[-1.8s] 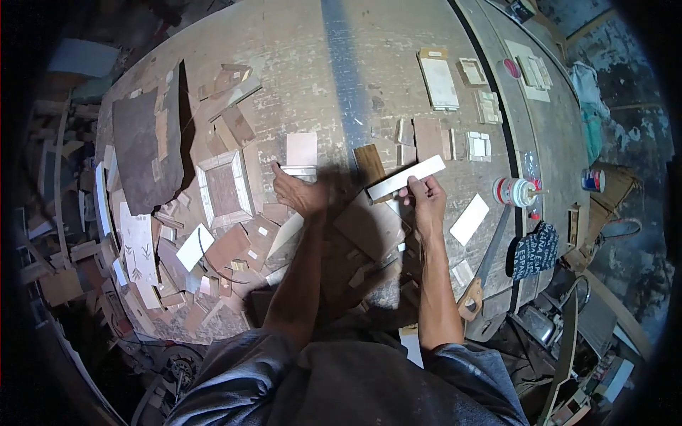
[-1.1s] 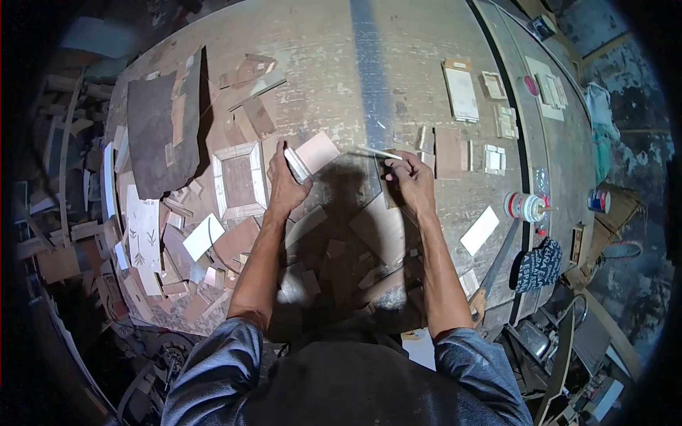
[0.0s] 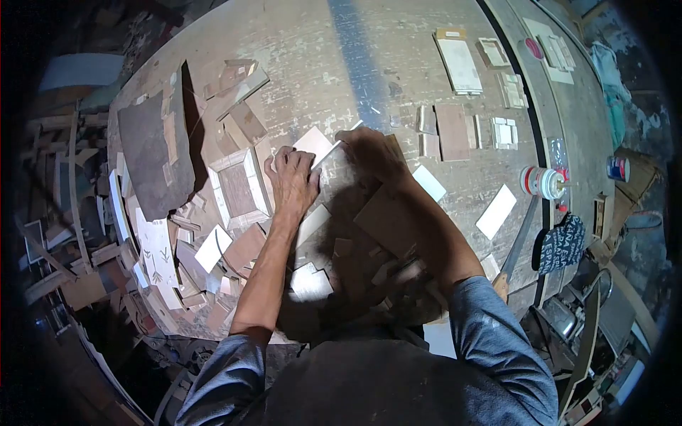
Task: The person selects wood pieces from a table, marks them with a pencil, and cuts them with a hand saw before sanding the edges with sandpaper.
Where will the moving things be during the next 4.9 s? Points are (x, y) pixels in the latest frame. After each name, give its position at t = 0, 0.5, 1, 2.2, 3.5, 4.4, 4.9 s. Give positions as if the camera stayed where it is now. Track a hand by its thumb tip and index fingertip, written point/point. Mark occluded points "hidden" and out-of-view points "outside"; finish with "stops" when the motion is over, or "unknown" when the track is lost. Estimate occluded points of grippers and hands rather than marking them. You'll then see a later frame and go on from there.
green pencil: hidden hidden hidden hidden hidden (398, 105) (329, 107)
right hand: (345, 145)/(344, 143) (342, 142)/(339, 140) (381, 142)/(379, 132) (504, 296)/(507, 292) (458, 309)/(461, 304) (378, 128)/(379, 129) (330, 130)/(334, 131)

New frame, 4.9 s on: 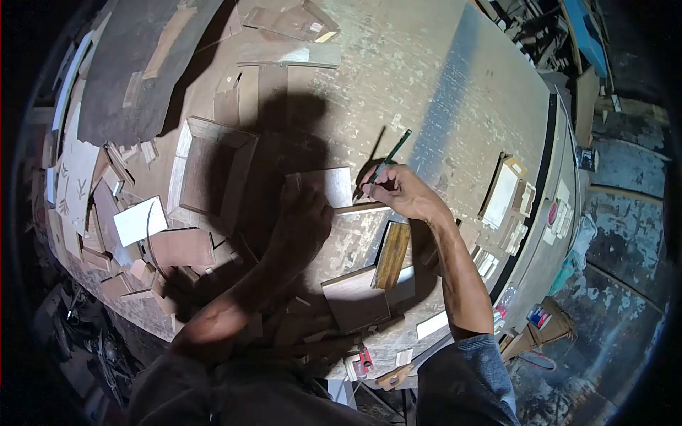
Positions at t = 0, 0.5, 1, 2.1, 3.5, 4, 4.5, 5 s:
narrow white wood strip: (357, 209) (357, 209) (357, 209) (357, 210) (404, 202) (403, 188) (420, 204) (430, 218)
small wood panel with white molding: (328, 187) (329, 189) (329, 189) (329, 189) (322, 195) (323, 191) (320, 192) (314, 190)
green pencil: (384, 164) (381, 166) (381, 167) (381, 165) (436, 240) (431, 229) (442, 244) (447, 257)
left hand: (322, 220)/(321, 212) (319, 221)/(320, 210) (316, 220)/(319, 209) (315, 225)/(321, 205) (299, 235)/(284, 170) (305, 220)/(299, 166) (308, 225)/(303, 165) (304, 225)/(291, 159)
right hand: (367, 191)/(369, 193) (364, 194)/(365, 197) (364, 195)/(365, 198) (363, 193)/(364, 196) (425, 223)/(424, 219) (424, 207)/(424, 204) (436, 227)/(437, 223) (445, 238)/(443, 235)

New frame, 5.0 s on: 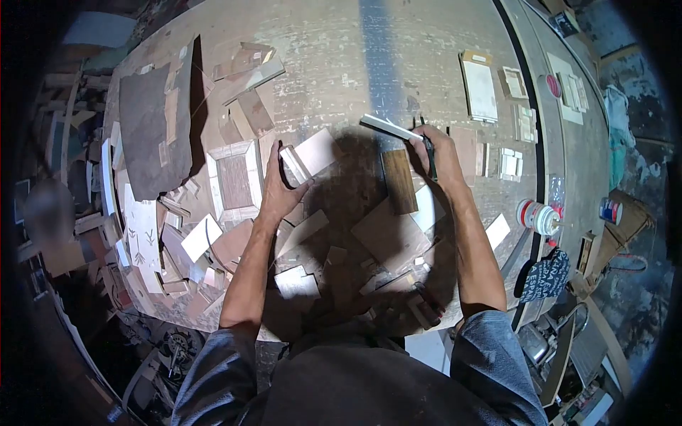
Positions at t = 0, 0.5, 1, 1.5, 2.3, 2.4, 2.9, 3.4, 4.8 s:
narrow white wood strip: (393, 128) (398, 132) (381, 303) (328, 386) (382, 349) (372, 347) (364, 341) (363, 339) (369, 339)
green pencil: (430, 153) (437, 158) (418, 333) (367, 405) (403, 356) (395, 350) (384, 346) stops
small pale wood block: hidden hidden hidden hidden (339, 335) (332, 332) (347, 342) (351, 345) (355, 344)
left hand: (309, 182)/(275, 139) (312, 186)/(273, 139) (302, 272)/(313, 258) (317, 387)/(326, 376) (341, 341)/(333, 332) (336, 337)/(329, 328) (353, 349)/(344, 334) (349, 352)/(352, 336) (353, 357)/(360, 336)
right hand: (416, 138)/(416, 137) (422, 145)/(422, 144) (404, 319)/(407, 313) (356, 397)/(359, 397) (398, 354)/(400, 349) (390, 352)/(390, 346) (378, 345)/(377, 338) stops

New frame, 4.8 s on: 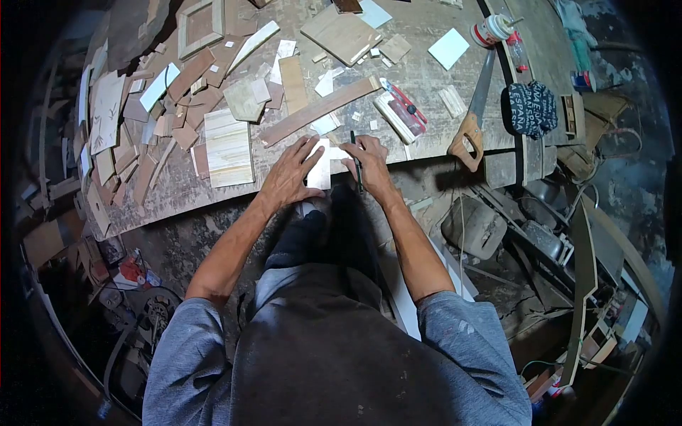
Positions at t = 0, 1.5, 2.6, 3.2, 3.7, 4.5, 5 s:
green pencil: (357, 161) (339, 164) (316, 190) (316, 207) (312, 207) (323, 201) (367, 188)
small pale wood block: (319, 165) (318, 166) (317, 166) (317, 166) (317, 165) (316, 166) (257, 174)
left hand: (320, 197)/(323, 147) (319, 194)/(322, 147) (318, 194)/(321, 148) (319, 193)/(321, 149) (318, 193)/(320, 149) (317, 195)/(320, 149) (273, 198)/(249, 152)
right hand: (346, 162)/(344, 147) (344, 162)/(342, 146) (335, 170)/(339, 159) (335, 180)/(336, 173) (332, 178)/(333, 172) (348, 172)/(346, 164) (365, 170)/(358, 157)

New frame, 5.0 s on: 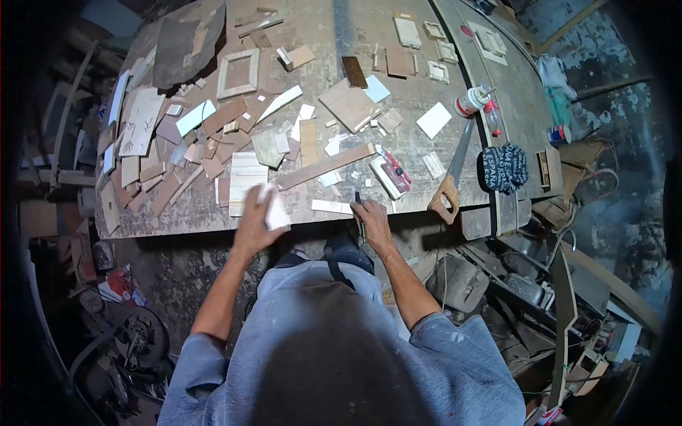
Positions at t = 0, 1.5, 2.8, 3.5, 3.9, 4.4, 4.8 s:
narrow white wood strip: (335, 207) (409, 243) (404, 186) (406, 196) stops
green pencil: (360, 216) hidden (417, 160) (416, 146) stops
hand saw with wooden handle: (456, 167) (456, 167) (456, 167) (454, 169) (457, 202) (431, 245) (399, 247)
sanding block with maroon sandpaper: (390, 177) (386, 155) (389, 120) stops
small white grooved wood piece: (434, 165) (434, 165) (434, 165) (434, 165) (438, 168) (458, 136) (458, 136)
left hand: (283, 230)/(271, 189) (396, 187)/(409, 187) (392, 175)/(398, 168) (401, 192)/(409, 183) (436, 167)/(445, 164) (440, 171)/(449, 170) (403, 187)/(407, 182)
right hand: (359, 216)/(354, 206) (412, 270)/(419, 267) (432, 158)/(433, 145) (439, 198)/(455, 190) (440, 245)/(452, 238) (402, 296)/(414, 293) (358, 301)/(371, 297)

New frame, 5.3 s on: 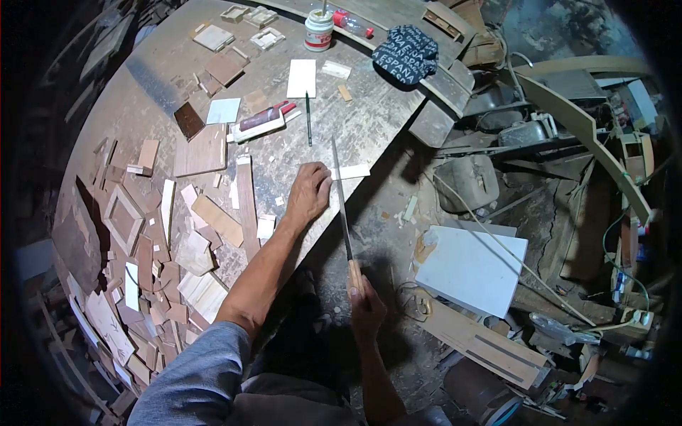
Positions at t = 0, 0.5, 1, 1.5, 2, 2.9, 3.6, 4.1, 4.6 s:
right hand: (355, 291)/(364, 278) (352, 301)/(360, 289) (350, 297)/(356, 285) (346, 289)/(355, 274) (345, 296)/(351, 282) (342, 289)/(347, 274) (345, 292)/(352, 279) stops

